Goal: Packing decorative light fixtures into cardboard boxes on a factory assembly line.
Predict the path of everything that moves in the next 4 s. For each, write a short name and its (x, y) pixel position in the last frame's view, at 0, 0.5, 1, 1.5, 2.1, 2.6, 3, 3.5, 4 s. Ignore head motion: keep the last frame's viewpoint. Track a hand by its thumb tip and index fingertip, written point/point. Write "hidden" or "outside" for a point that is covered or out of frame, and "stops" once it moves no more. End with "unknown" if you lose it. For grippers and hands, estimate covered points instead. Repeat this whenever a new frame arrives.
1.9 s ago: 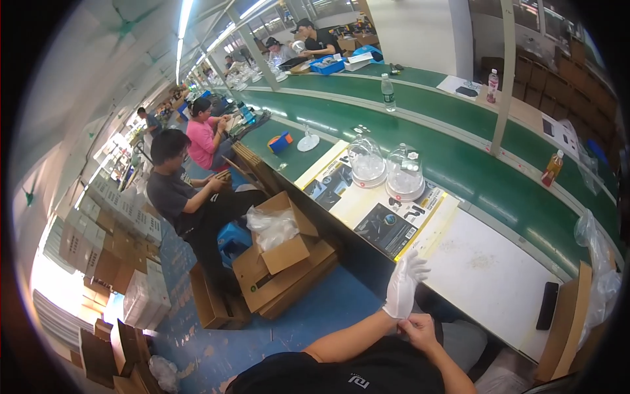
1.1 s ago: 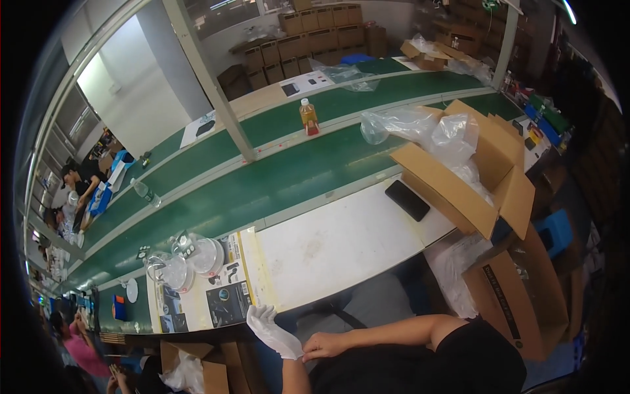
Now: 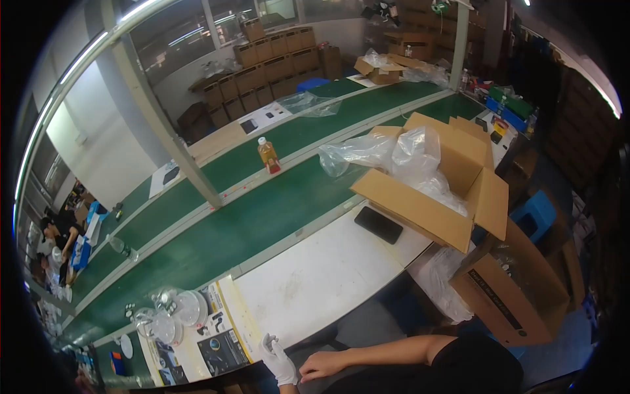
clear plastic bag: (309, 104) (309, 104) (309, 104) (307, 103) (334, 97) (431, 144) (424, 140) (421, 196) (426, 180)
left hand: (272, 343)/(267, 335) (298, 247)/(298, 237) (308, 242)/(309, 233) (309, 244)/(313, 237) (303, 246)/(306, 237) (282, 279)/(283, 269) (294, 293)/(296, 283) (299, 324)/(304, 313) (292, 327)/(294, 317)
right hand: (304, 382)/(309, 377) (342, 236)/(331, 228) (330, 121)/(333, 120) (322, 119)/(327, 115) (405, 156)/(407, 149) (493, 133)/(489, 123) (431, 166)/(429, 165) (421, 201)/(431, 207) (422, 213)/(426, 197)

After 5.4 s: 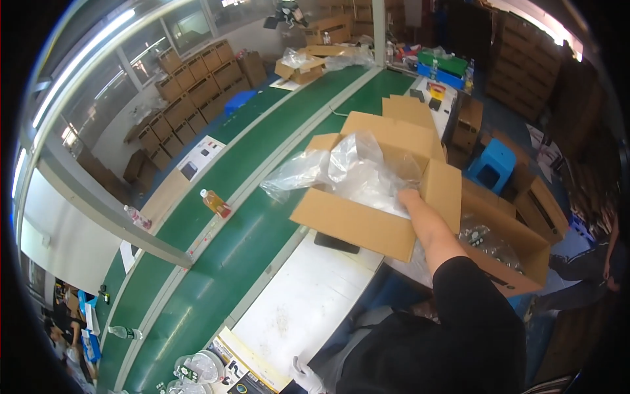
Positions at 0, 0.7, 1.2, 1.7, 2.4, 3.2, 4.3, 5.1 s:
crumpled clear plastic bag: (295, 174) (295, 174) (313, 172) (332, 169) (363, 165) (356, 174) stops
small cardboard box with open flaps: (374, 189) (374, 189) (374, 189) (374, 189) (374, 189) (346, 197) (373, 190) (364, 197)
left hand: (301, 362)/(295, 356) (301, 366)/(295, 359) (314, 387)/(305, 384) outside/(325, 393) outside (286, 361)/(263, 371) (284, 366)/(261, 375) unknown
right hand: (403, 195)/(403, 196) (356, 182)/(354, 168) (325, 163)/(323, 154) (373, 161)/(364, 158) (375, 168)/(371, 159) (362, 207)/(363, 188) (365, 212)/(374, 197) (323, 269)/(317, 262)

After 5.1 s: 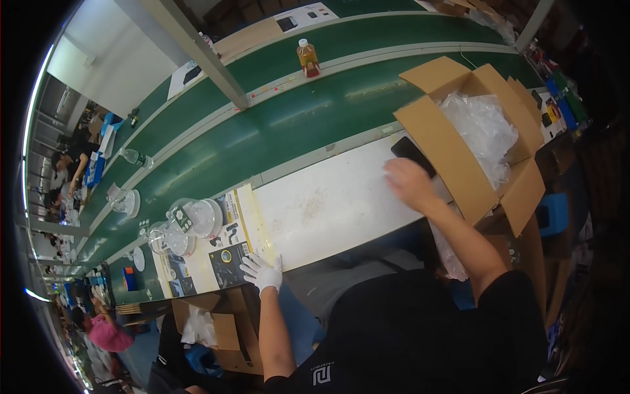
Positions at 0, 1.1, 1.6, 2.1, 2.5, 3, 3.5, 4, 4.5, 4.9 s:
right hand: (389, 180)/(388, 169) (329, 157)/(330, 143) (319, 175)/(318, 160) (316, 163)/(311, 154) (323, 156)/(323, 151) (322, 158)/(324, 153) (321, 155)/(322, 152) (325, 146)/(328, 146) (290, 93)/(289, 94) outside

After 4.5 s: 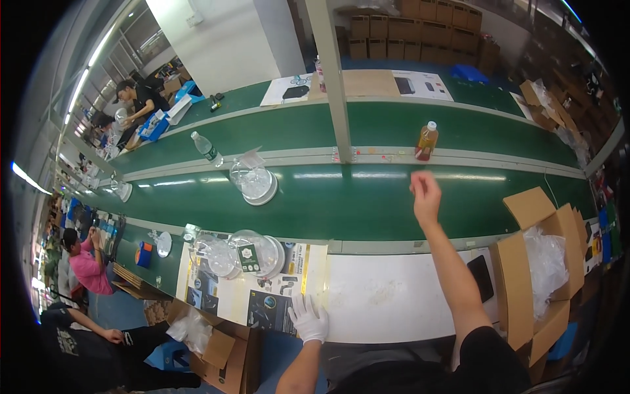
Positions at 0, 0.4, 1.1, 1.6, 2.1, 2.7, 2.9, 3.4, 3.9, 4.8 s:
clear cloche light with green tag: (254, 181) (254, 181) (254, 181) (254, 181) (254, 181) (338, 189) (339, 189) (359, 201) (359, 279) outside
left hand: (321, 308)/(308, 296) (321, 307)/(307, 294) (324, 303)/(310, 291) (322, 302)/(309, 289) (326, 273)/(326, 262) (327, 176)/(316, 154) (335, 169)/(326, 146) (358, 173)/(353, 164) (357, 320)/(350, 307) outside/(348, 393)
right hand: (414, 178)/(413, 179) (412, 26)/(417, 20) (361, 317)/(360, 313) (378, 319)/(377, 314) (396, 328)/(395, 321) (429, 349)/(427, 346) (443, 368)/(439, 364) (449, 360)/(446, 350) outside unknown

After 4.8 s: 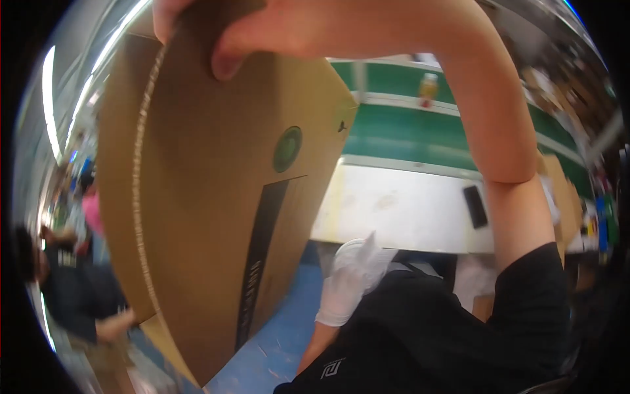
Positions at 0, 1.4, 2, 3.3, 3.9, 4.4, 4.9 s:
long open cardboard carton: (222, 187) (439, 152) (451, 174) (432, 179) (417, 182) (397, 176) (394, 170)
clear cloche light with green tag: (359, 261) (332, 218) (335, 214) (328, 207) (304, 210) (288, 213) (286, 216)
clear plastic carton liner: hidden hidden hidden (425, 174) (413, 181) (388, 197) (390, 186)
left hand: (359, 278)/(356, 273) (325, 212)/(322, 207) (333, 203)/(331, 195) (323, 197)/(319, 189) (289, 198)/(286, 193) (277, 205)/(270, 197) (289, 200)/(280, 189)
right hand: (189, 70)/(180, 56) (554, 193)/(554, 181) (520, 237)/(521, 219) (503, 264)/(504, 242) (483, 247)/(482, 229) (502, 198)/(500, 189) (501, 176)/(496, 165)

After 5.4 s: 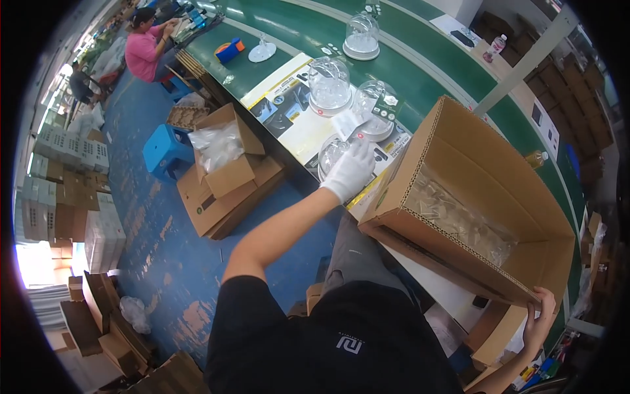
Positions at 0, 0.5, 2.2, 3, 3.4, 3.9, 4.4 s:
long open cardboard carton: (468, 212) (473, 214) (500, 236) stops
clear cloche light with green tag: (341, 160) (335, 159) (407, 175) (530, 183) (510, 177) (500, 192) (438, 203)
clear plastic carton liner: (461, 219) (459, 223) (530, 236) (530, 236) (530, 236) (530, 236) hidden
left hand: (369, 174)/(370, 159) (365, 199)/(370, 192) (380, 188)/(295, 50) (613, 151)/(606, 146) (576, 182)/(589, 167) (571, 168)/(565, 141) (519, 172)/(507, 162)
right hand: (532, 306)/(537, 298) (526, 311)/(532, 305) (537, 291)/(530, 234) (582, 234)/(572, 212) (575, 221)/(563, 202) (570, 235)/(561, 214) (524, 242)/(514, 236)

